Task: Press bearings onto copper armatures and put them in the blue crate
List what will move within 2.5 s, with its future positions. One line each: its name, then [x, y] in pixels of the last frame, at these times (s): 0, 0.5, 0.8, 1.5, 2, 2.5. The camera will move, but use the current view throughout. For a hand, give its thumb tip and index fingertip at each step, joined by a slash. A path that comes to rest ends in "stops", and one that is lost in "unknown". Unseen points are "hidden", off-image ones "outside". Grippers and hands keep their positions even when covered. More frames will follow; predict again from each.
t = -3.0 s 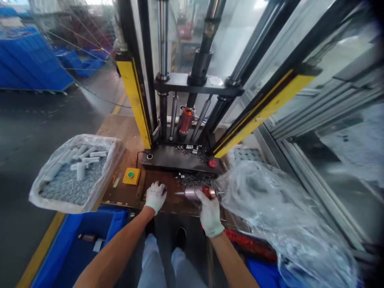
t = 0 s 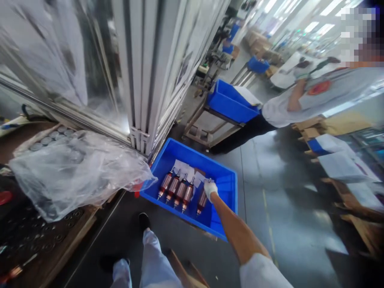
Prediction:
copper armature: [202, 200] [195, 197] hidden hidden hidden hidden
copper armature: [11, 272] outside outside outside outside outside

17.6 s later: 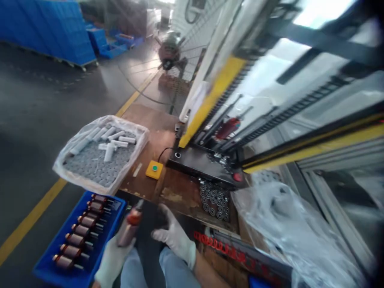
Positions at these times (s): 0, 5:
copper armature: [129, 228] [217, 191]
left hand: [145, 239]/[141, 231] [208, 186]/[207, 182]
right hand: [157, 226]/[161, 204] [213, 187]/[214, 183]

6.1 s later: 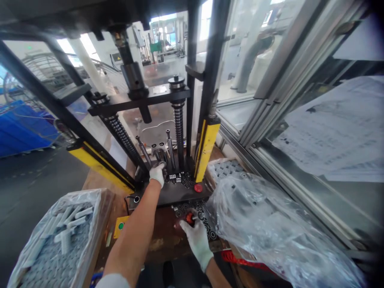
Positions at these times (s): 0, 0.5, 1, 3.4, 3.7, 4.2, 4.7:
copper armature: [190, 219] [167, 161] [159, 153] [157, 156] stops
copper armature: hidden hidden hidden outside [192, 263] [197, 256] [167, 225]
left hand: [163, 163]/[162, 162] [153, 218]/[157, 216] [126, 233]/[122, 221] outside [173, 256]/[171, 233] [166, 235]/[167, 221] [160, 232]/[160, 225]
right hand: [182, 219]/[183, 214] [163, 160]/[171, 154] [150, 150]/[162, 145] outside/[121, 284] [185, 264]/[187, 255] [192, 250]/[196, 247] [162, 221]/[168, 217]

